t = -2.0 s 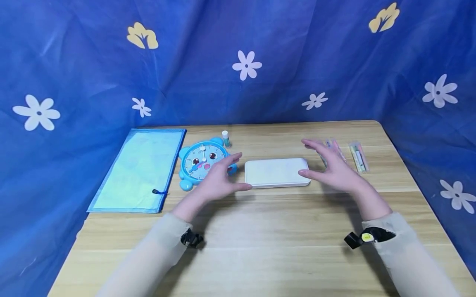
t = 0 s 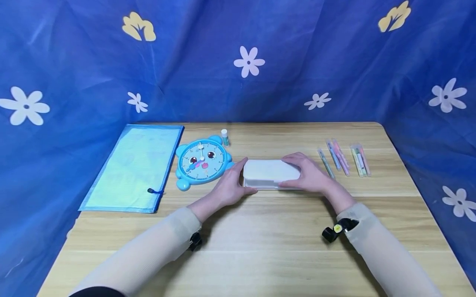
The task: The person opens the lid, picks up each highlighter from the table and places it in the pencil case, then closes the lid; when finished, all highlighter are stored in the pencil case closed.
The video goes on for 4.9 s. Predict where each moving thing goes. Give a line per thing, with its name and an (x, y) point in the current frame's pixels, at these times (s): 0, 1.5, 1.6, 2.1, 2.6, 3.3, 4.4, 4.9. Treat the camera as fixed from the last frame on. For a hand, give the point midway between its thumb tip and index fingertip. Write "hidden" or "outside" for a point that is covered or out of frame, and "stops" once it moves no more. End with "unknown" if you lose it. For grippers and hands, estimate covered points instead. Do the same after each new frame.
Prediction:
white hinged pencil case: (274, 173) (278, 172) (277, 172) (277, 170) (277, 167) stops
right hand: (267, 173) (284, 158) (286, 156) (293, 152) (295, 146) (293, 138) stops

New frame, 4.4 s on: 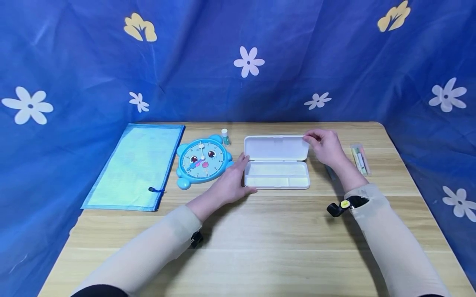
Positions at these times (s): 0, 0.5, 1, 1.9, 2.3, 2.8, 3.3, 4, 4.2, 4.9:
right hand: (292, 137) (292, 137) (291, 137) (298, 136) (306, 141) (314, 147) (316, 161) (314, 163) (314, 163) (318, 155)

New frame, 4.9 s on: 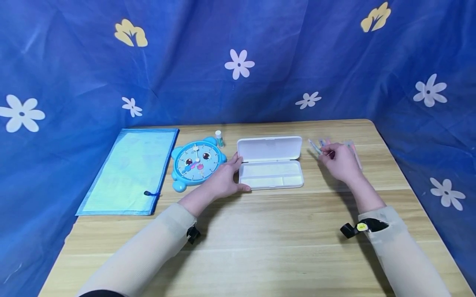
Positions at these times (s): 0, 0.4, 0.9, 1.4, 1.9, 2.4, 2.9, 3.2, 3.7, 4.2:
green highlighter: (319, 153) (323, 147) (308, 145) (280, 157) (271, 165) (269, 171) stops
right hand: (310, 153) (311, 147) (296, 145) (268, 158) (258, 166) (257, 170) (256, 171) (257, 171) (272, 165) (300, 154)

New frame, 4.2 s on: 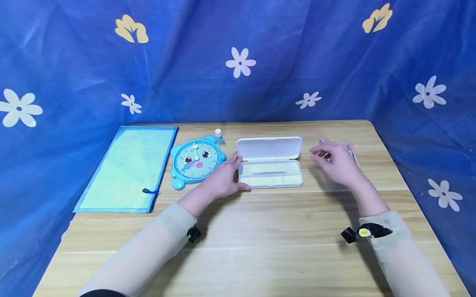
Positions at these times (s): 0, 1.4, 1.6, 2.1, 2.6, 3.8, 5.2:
blue highlighter: hidden (320, 153) (320, 149) (317, 138) (291, 145) (271, 168) (271, 169)
right hand: (300, 154) (313, 158) (315, 155) (312, 144) (288, 150) (265, 167) (299, 151)

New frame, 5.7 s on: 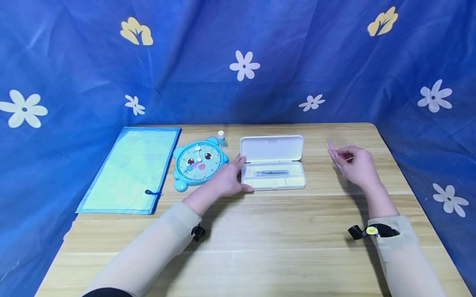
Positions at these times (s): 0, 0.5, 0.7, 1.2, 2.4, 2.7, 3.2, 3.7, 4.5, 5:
purple highlighter with pink tip: (335, 159) (335, 159) (335, 161) (333, 161) (318, 142) (302, 146) (279, 158) (271, 168) stops
right hand: (324, 155) (328, 167) (327, 168) (326, 169) (313, 146) (297, 149) (275, 159) (266, 167) (269, 167) (290, 158)

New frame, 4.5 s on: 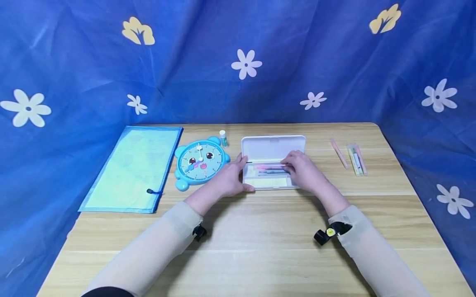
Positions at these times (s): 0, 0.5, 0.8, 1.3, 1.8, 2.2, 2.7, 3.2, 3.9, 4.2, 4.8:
peach-pink highlighter: (339, 153) (339, 153) (339, 153) (339, 153) (339, 155) (334, 156) (326, 143) (308, 140) (274, 163) stops
right hand: (271, 166) (292, 158) (311, 155) (330, 159) (329, 162) (328, 162) (323, 151) (305, 148) (273, 164) stops

